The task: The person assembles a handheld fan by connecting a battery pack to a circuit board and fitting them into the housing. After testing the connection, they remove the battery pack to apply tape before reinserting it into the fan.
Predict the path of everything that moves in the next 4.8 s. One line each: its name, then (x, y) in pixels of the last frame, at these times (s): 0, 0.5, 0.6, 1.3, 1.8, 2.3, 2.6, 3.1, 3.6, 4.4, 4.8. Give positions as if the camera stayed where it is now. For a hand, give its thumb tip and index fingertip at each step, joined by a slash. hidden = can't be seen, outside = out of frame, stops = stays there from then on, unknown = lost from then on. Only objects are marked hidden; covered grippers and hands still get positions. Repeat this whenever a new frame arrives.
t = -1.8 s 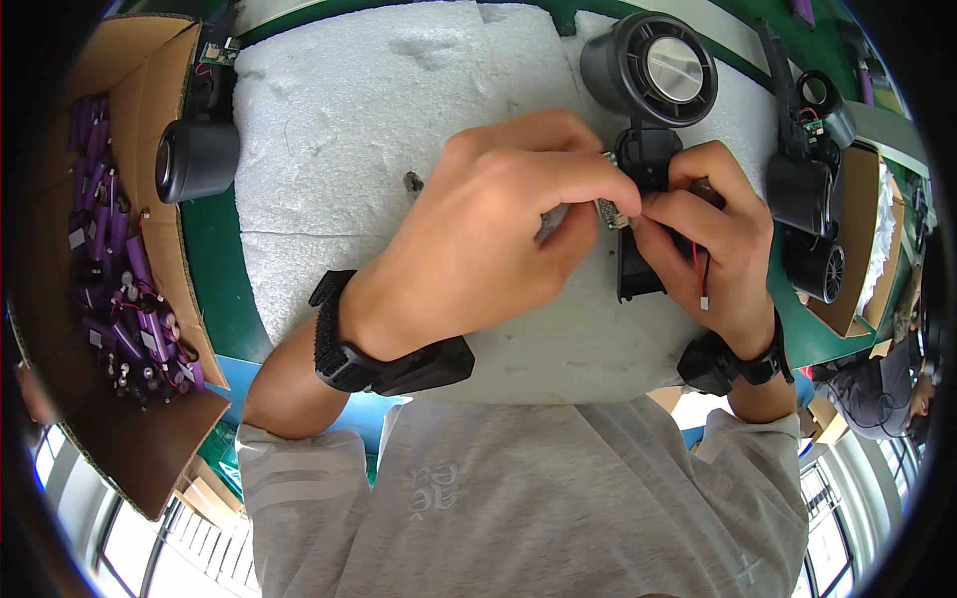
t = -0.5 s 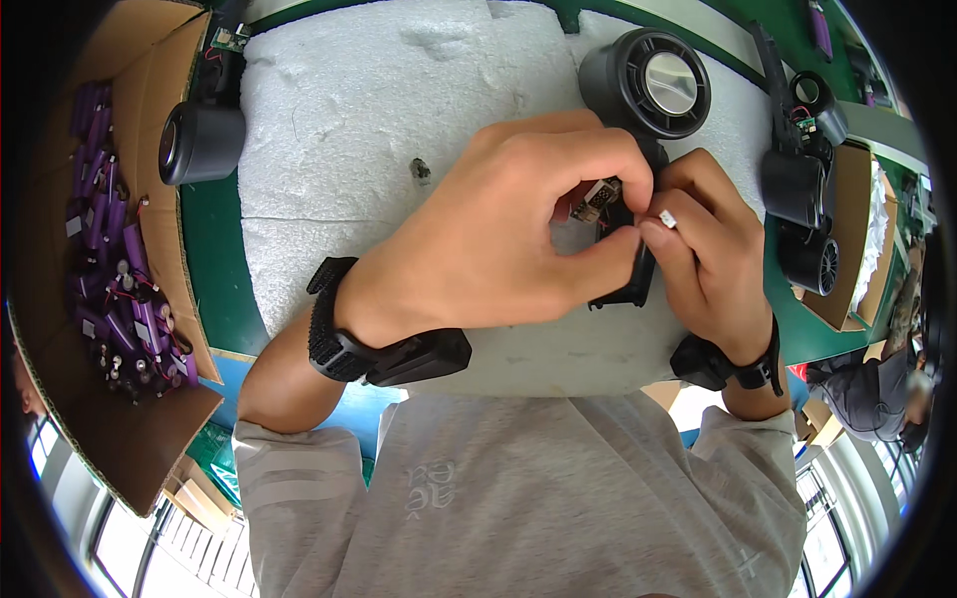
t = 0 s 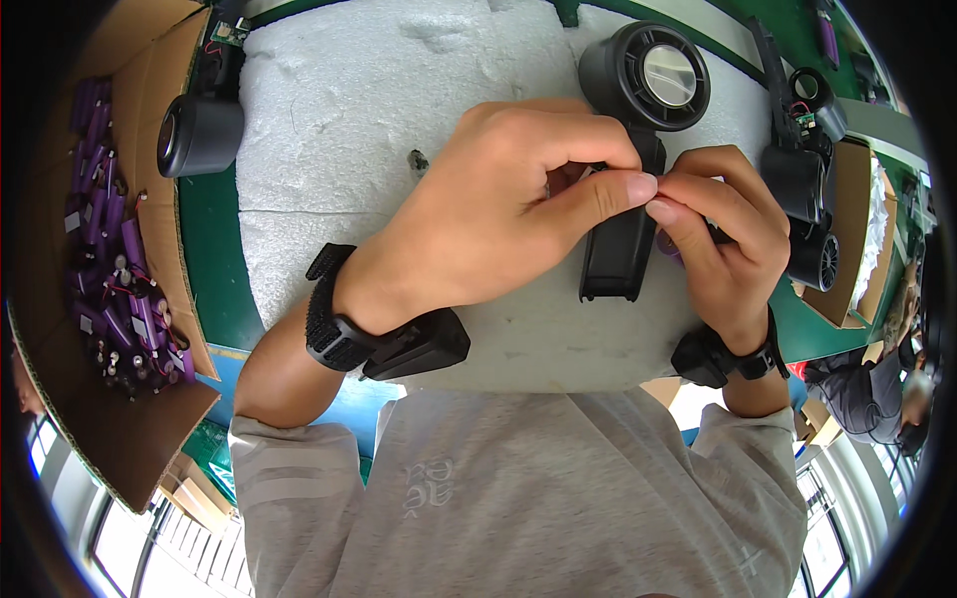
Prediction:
purple battery pack: (673, 244) (664, 258) (664, 257) (658, 261) (659, 260) (659, 257) (659, 260) (662, 256) (664, 261) (661, 251) (667, 250)
small green circuit board: (599, 180) (601, 171) (605, 170) (630, 164) (640, 166) (645, 169) (644, 173) (639, 168) (632, 183) (624, 172) (618, 164)
left hand: (623, 200)/(618, 187) (583, 209)/(630, 155) (584, 207)/(631, 150) (584, 185)/(635, 132) (585, 181)/(639, 144) (586, 179)/(637, 151) (588, 180)/(636, 161) (596, 193)/(640, 154) (599, 205)/(641, 151) (592, 192)/(615, 151) (580, 181)/(646, 173)
right hand: (638, 203)/(651, 183) (628, 216)/(634, 198) (626, 214)/(633, 198) (626, 207)/(635, 188) (629, 196)/(658, 145) (629, 192)/(659, 139) (640, 193)/(648, 141) (643, 185)/(649, 143) (636, 193)/(648, 161) (633, 180)/(648, 155) (633, 189)/(660, 153)

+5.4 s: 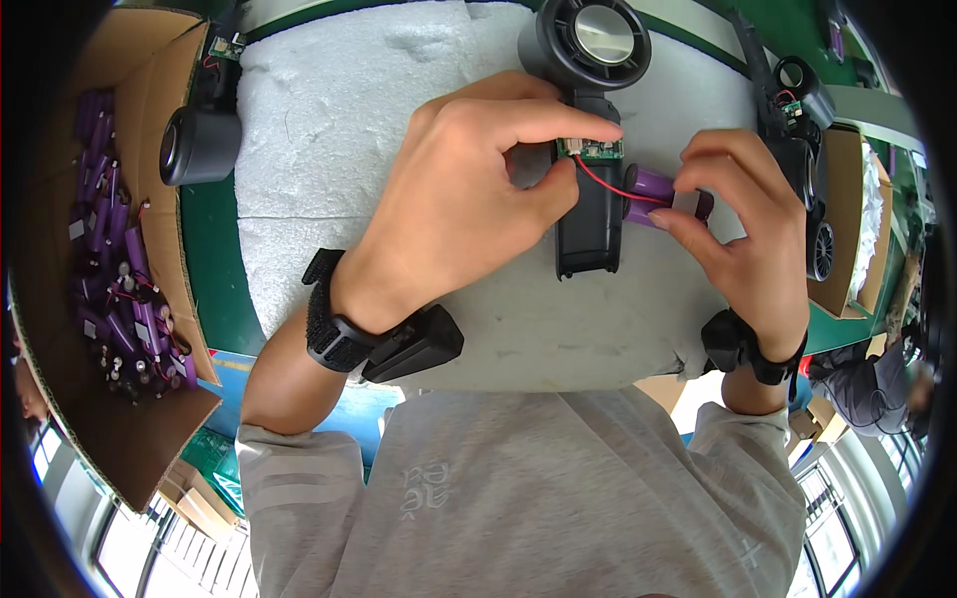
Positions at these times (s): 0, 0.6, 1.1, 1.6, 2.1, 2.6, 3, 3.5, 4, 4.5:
black handheld fan housing: (591, 127) (591, 121) (591, 126) (587, 115) (596, 131) (588, 126) (585, 132) (554, 134) (581, 129) (578, 130)
purple battery pack: (664, 199) (662, 199) (661, 201) (661, 194) (654, 207) (651, 202) (661, 206) (616, 206) (663, 277) (637, 288)
small green circuit board: (592, 148) (591, 148) (591, 150) (593, 142) (598, 163) (588, 155) (584, 153) (559, 152) (587, 152) (589, 159)
left hand: (545, 168)/(608, 132) (547, 169)/(612, 133) (549, 170)/(613, 135) (548, 161)/(611, 128) (552, 183)/(609, 149) (538, 175)/(593, 139) (537, 179)/(585, 135) (522, 174)/(561, 133) (545, 182)/(584, 132) (547, 191)/(584, 138)
right hand: (671, 216)/(680, 165) (678, 231)/(690, 225) (682, 229)/(692, 223) (685, 231)/(692, 214) (671, 244)/(679, 242) (664, 228)/(682, 226) (868, 236)/(870, 233) (622, 223)/(622, 171) (656, 324)/(616, 198) (635, 345)/(621, 227)

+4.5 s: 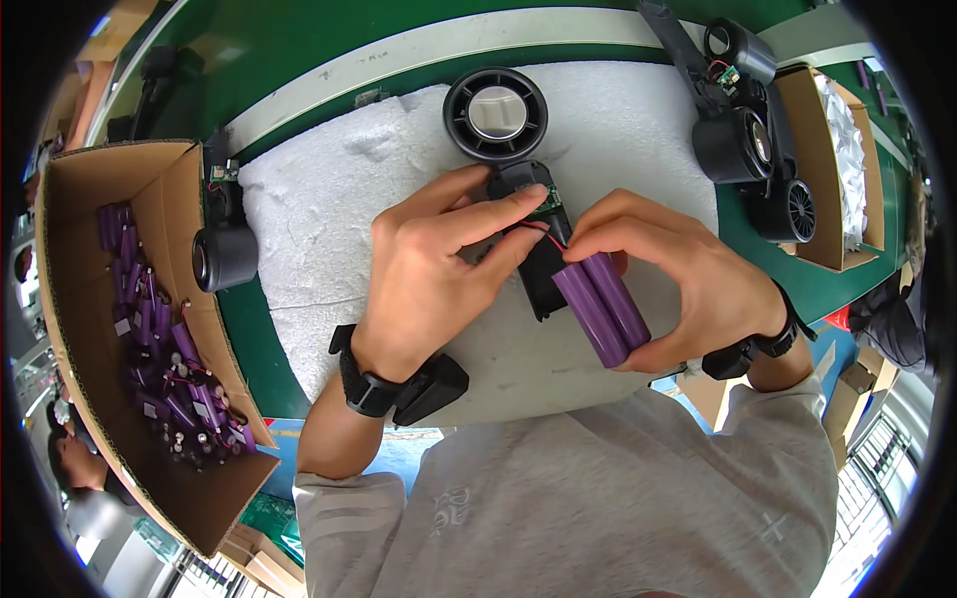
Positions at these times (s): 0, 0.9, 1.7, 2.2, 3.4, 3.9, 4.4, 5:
black handheld fan housing: (519, 182) (518, 186) (510, 193) (513, 178) (510, 199) outside stops
purple battery pack: (600, 308) (560, 269) (563, 262) (559, 252) (572, 236) outside stops
small green circuit board: (538, 203) (541, 199) (537, 208) (533, 201) (535, 197) outside hidden hidden
black handheld fan housing: hidden hidden hidden hidden hidden hidden outside (480, 226)
left hand: (513, 239)/(528, 186) (515, 229)/(545, 185) (524, 243)/(551, 190) (536, 258)/(548, 179) (541, 245)/(551, 178) (476, 165)/(452, 94) (478, 137)/(464, 90) (151, 275)/(142, 264)
right hand: (622, 356)/(572, 259) (586, 316)/(557, 257) (576, 308)/(577, 273) (575, 301)/(592, 274) (583, 298)/(546, 222) outside outside (575, 210)/(494, 99)

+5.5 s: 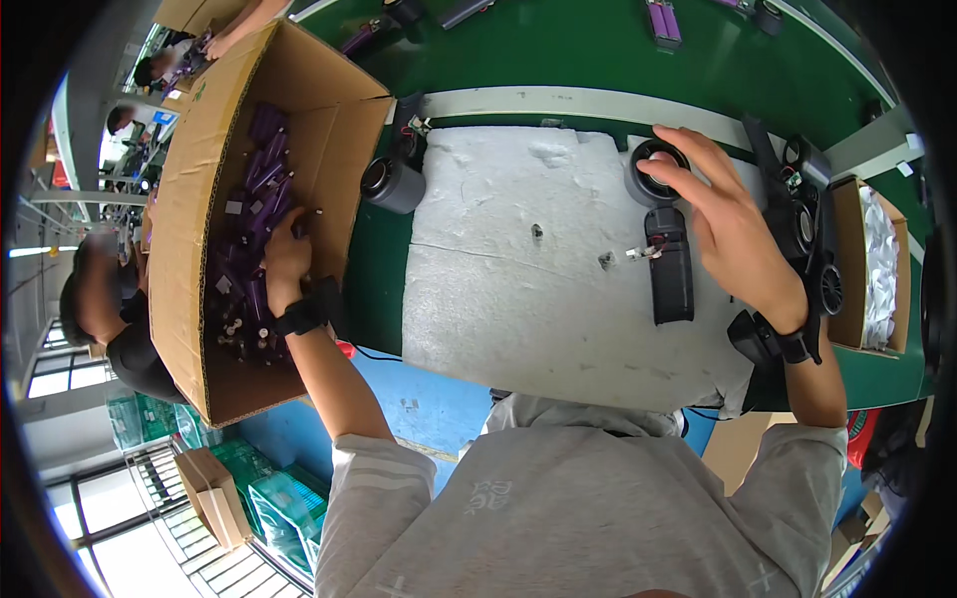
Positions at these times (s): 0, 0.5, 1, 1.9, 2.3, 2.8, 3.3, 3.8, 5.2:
purple battery pack: hidden (312, 182) (726, 252) (697, 289) (693, 298) (687, 301) (710, 281) (692, 271) (695, 259)
left hand: (306, 236)/(300, 206) (306, 183)/(286, 154) (657, 274)/(655, 231) (641, 274)/(653, 248) (644, 269)/(656, 239) (626, 260)/(651, 257) (634, 259)/(664, 212) (633, 258)/(667, 216) (643, 262)/(656, 228)
right hand: (703, 209)/(654, 184) (709, 272)/(699, 239) (692, 250)/(707, 229) (670, 276)/(678, 254) (672, 287)/(677, 264) (669, 291)/(672, 270) (662, 277)/(673, 252) (665, 262)/(671, 233) (673, 258)/(677, 228)

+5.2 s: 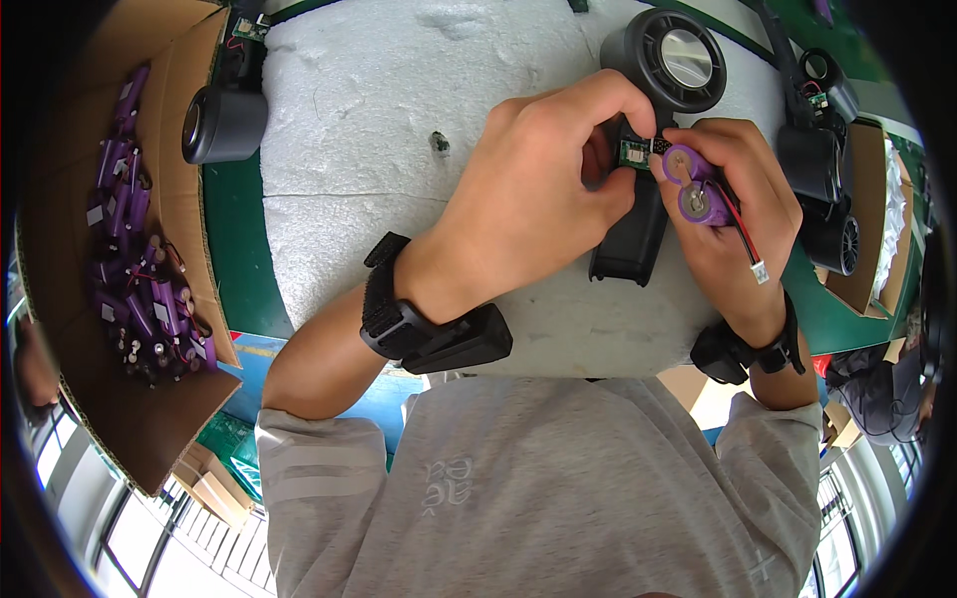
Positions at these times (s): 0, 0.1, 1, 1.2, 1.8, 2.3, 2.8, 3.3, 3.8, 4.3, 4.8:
black handheld fan housing: (649, 142) (650, 143) (646, 143) (643, 125) (649, 132) (637, 135) (640, 132) (642, 133) (646, 129) (630, 157) (618, 156)
purple battery pack: (698, 185) (696, 187) (726, 238) (740, 226) hidden hidden hidden hidden hidden hidden hidden
small green circuit board: (640, 152) (639, 153) (647, 170) (645, 142) (652, 147) (657, 152) (648, 158) (652, 156) (656, 151) (643, 177) (634, 181)
left hand: (613, 177)/(637, 131) (615, 177)/(640, 134) (611, 180)/(655, 148) (616, 166)/(651, 121) (651, 177)/(664, 144) (631, 182)/(653, 141) (619, 189)/(659, 140) (613, 178)/(661, 136) (612, 173)/(664, 132) (595, 193)/(644, 159) (582, 192)/(628, 165)
right hand: (661, 175)/(675, 136) (659, 176)/(675, 140) (705, 182)/(710, 210) (678, 196)/(695, 210) (661, 193)/(671, 193) (654, 186)/(655, 169) (656, 197)/(658, 184) (647, 199)/(654, 193) (648, 193)/(657, 186) (635, 203)/(664, 166) (624, 197)/(650, 160)

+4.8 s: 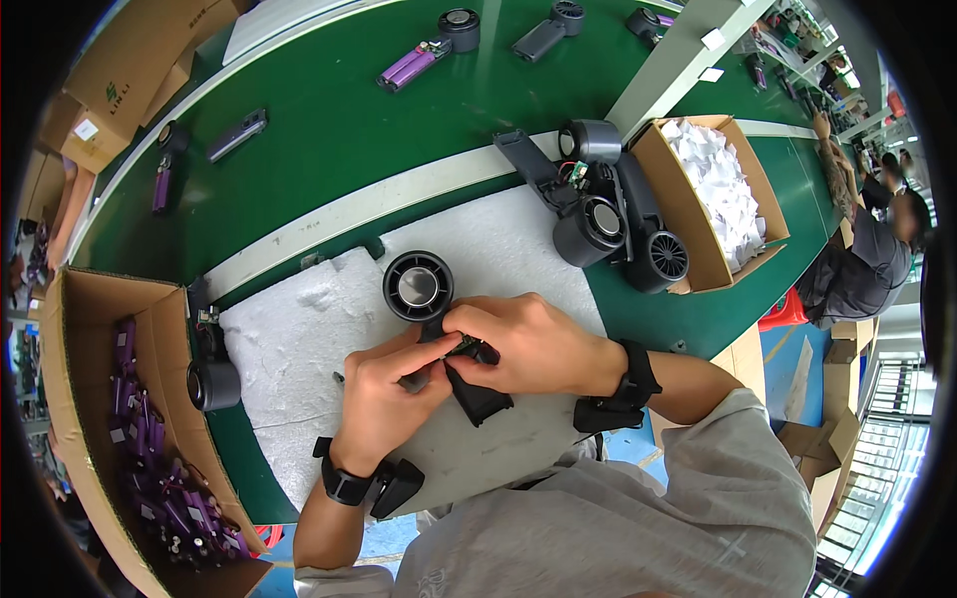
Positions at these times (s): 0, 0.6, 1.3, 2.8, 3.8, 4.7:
black handheld fan housing: (444, 335) (426, 338) (443, 316) (433, 318) stops
purple battery pack: hidden hidden (519, 340) (500, 319) (505, 314) (517, 387)
small green circuit board: (461, 345) (447, 347) (449, 332) (441, 335) (437, 336) (447, 330)
left hand: (435, 369)/(450, 339) (415, 365)/(432, 332) (432, 356)/(451, 319) (420, 360)/(439, 323) stops
right hand: (461, 358)/(457, 330) (444, 354)/(451, 337) (507, 354)/(470, 304) (525, 329)/(520, 320) (542, 294)/(528, 286) (536, 408)/(467, 340)

